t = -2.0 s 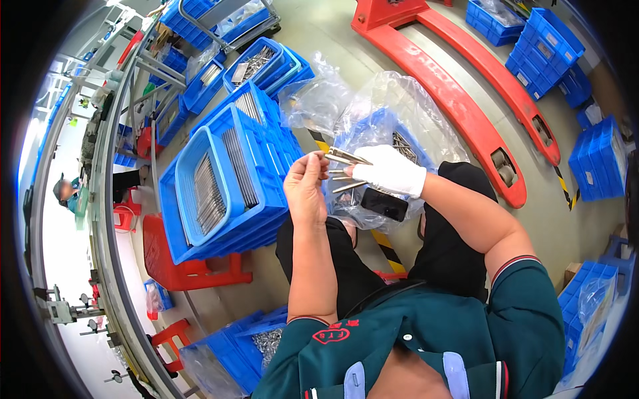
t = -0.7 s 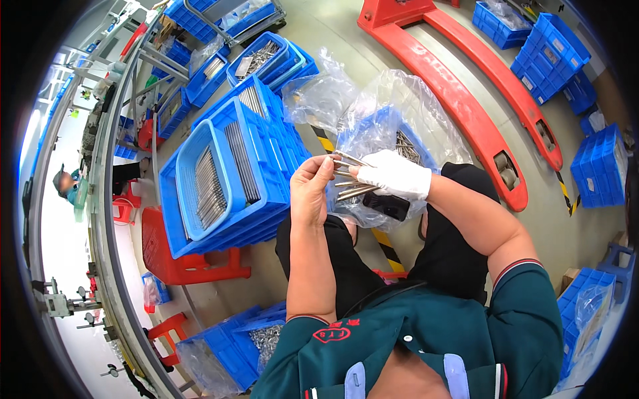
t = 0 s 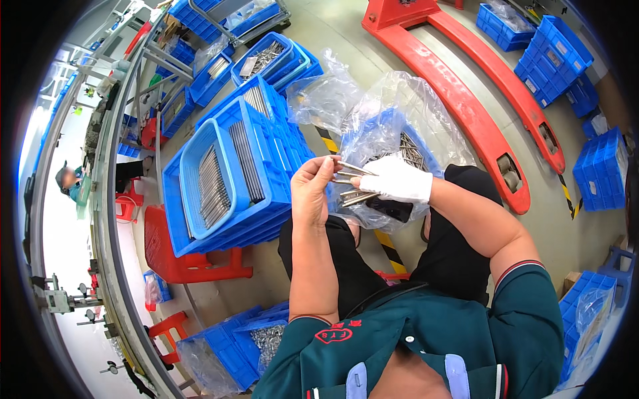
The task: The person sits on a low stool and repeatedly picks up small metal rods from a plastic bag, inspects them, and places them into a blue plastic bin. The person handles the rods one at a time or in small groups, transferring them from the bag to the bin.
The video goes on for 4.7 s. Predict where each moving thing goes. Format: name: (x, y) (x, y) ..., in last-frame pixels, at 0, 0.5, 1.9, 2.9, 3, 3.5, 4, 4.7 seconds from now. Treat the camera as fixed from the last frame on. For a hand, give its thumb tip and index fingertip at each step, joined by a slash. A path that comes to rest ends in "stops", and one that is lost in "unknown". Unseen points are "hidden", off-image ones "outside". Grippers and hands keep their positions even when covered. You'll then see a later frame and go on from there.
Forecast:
bunch of metal rods: (356, 183) (355, 187) (189, 157) (206, 165) (202, 168) hidden hidden hidden
left hand: (329, 160)/(335, 159) (334, 167)/(341, 164) (326, 163)/(336, 165) (332, 169)/(344, 159) (333, 169)/(344, 161) (305, 174)/(314, 177) (286, 187)/(301, 188) (305, 181)/(318, 184)
right hand: (354, 183)/(372, 190) (355, 187)/(372, 194) (197, 168)/(203, 154) (205, 160)/(207, 157) (202, 163)/(203, 160) (253, 84)/(254, 80) (357, 203)/(361, 203) (354, 206)/(355, 204)

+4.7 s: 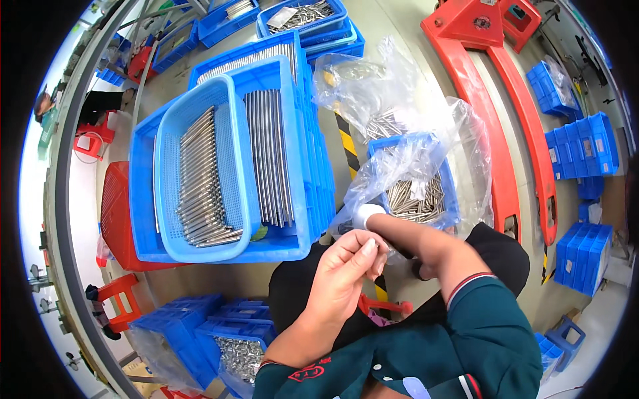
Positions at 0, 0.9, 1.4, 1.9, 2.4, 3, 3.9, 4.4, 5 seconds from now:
left hand: (370, 243)/(383, 248) (390, 250)/(399, 254) (398, 250)/(408, 255) (394, 248)/(407, 254) (372, 236)/(388, 240) (392, 226)/(407, 231) (473, 234)/(470, 241) (474, 274)/(469, 278) (459, 286)/(455, 285)
right hand: (357, 223)/(358, 219) (394, 132)/(395, 130) (398, 118)/(402, 116) (395, 112)/(399, 112) (435, 174)/(430, 178) (429, 222)/(429, 218) (392, 289)/(396, 288) (384, 271)/(385, 272) (408, 202)/(409, 199)

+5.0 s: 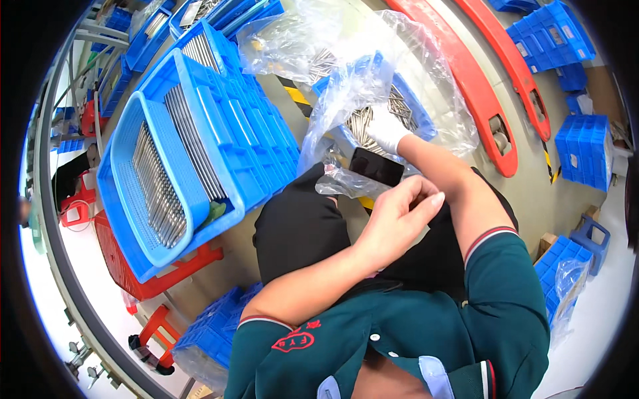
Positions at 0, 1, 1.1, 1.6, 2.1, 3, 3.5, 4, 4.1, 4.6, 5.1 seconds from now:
bunch of metal rods: hidden hidden hidden (403, 102) (390, 160) (344, 186) (349, 202) (343, 178) (347, 166) (363, 142) (367, 142)
left hand: (438, 199)/(436, 199) (410, 194)/(412, 200) (411, 194)/(413, 200) (349, 145)/(362, 148) (327, 140)/(349, 143) (298, 114)/(319, 126) (283, 117)/(309, 129) (275, 122)/(297, 124) (272, 128)/(291, 128) (307, 149)/(328, 145) (327, 156)/(339, 152)
right hand: (374, 131)/(374, 128) (367, 136)/(368, 135) (368, 135)/(371, 136) (400, 92)/(397, 95) (380, 175)/(378, 159) (356, 189)/(353, 200) (359, 185)/(347, 205) (350, 191)/(357, 199) (357, 181)/(365, 188) (373, 168)/(376, 157) (376, 167)/(379, 160)

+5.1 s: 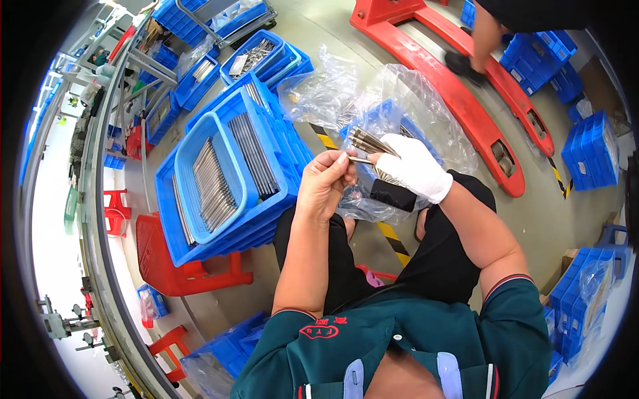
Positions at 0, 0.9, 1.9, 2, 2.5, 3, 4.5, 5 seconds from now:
bunch of metal rods: (369, 146) (364, 150) (366, 154) (368, 149) (362, 159) (361, 158) (361, 179) (361, 181)
left hand: (344, 155)/(353, 155) (339, 151)/(349, 152) (346, 159)/(350, 165) (334, 154)/(339, 160) (343, 158)/(347, 163) (334, 155)/(338, 157) (340, 167)/(341, 163) (341, 171)/(341, 166)
right hand: (376, 160)/(379, 159) (373, 155)/(379, 162) (369, 161)/(376, 164) (371, 158)/(378, 162) (369, 166)/(377, 167) (368, 166)/(376, 168) (365, 183)/(373, 186) (363, 186)/(373, 190)

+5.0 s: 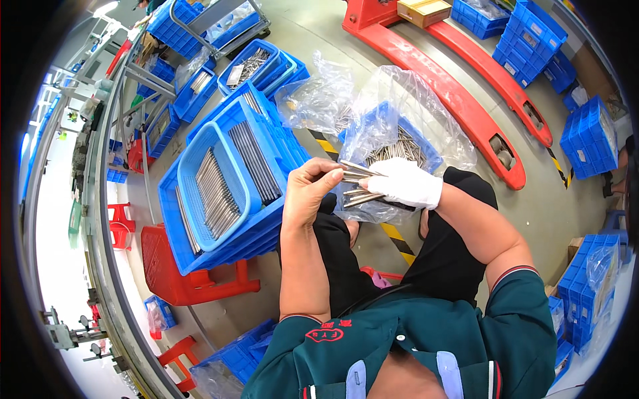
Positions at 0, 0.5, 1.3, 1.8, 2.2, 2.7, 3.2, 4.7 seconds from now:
bunch of metal rods: (360, 182) (360, 178) (359, 186) (360, 189) (352, 170) (357, 208) (362, 161) (346, 193)
left hand: (341, 173)/(341, 169) (339, 163)/(341, 161) (338, 163)/(342, 163) (339, 167)/(343, 168) (314, 150)/(329, 150) (365, 164)/(373, 170) (345, 149)/(359, 141) (340, 159)/(336, 161)
right hand: (363, 186)/(373, 190) (365, 180)/(375, 187) (364, 190)/(378, 194) (365, 193)/(375, 193) (360, 178)/(368, 188) (352, 219)/(353, 220) (347, 157)/(351, 151) (343, 203)/(348, 207)

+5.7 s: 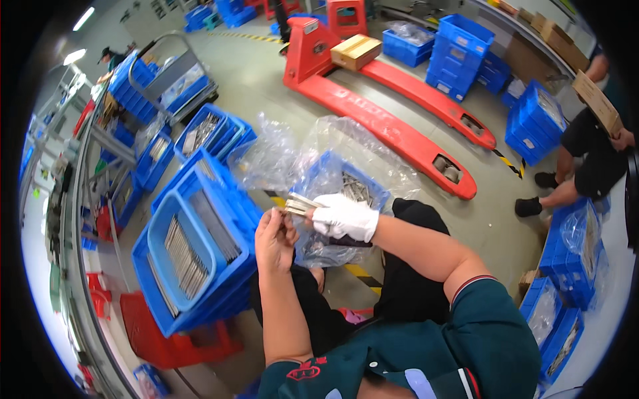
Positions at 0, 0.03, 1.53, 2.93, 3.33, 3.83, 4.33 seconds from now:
left hand: (272, 213)/(280, 215) (273, 212)/(282, 214) (283, 221)/(295, 213) (286, 214)/(290, 216) (290, 217)/(293, 222) (299, 222)/(299, 222) (284, 216)/(286, 217)
right hand: (306, 217)/(309, 224) (308, 217)/(311, 223) (317, 217)/(314, 213) (313, 219)/(321, 224) (313, 217)/(322, 221) (315, 223)/(323, 220) (314, 217)/(319, 216)

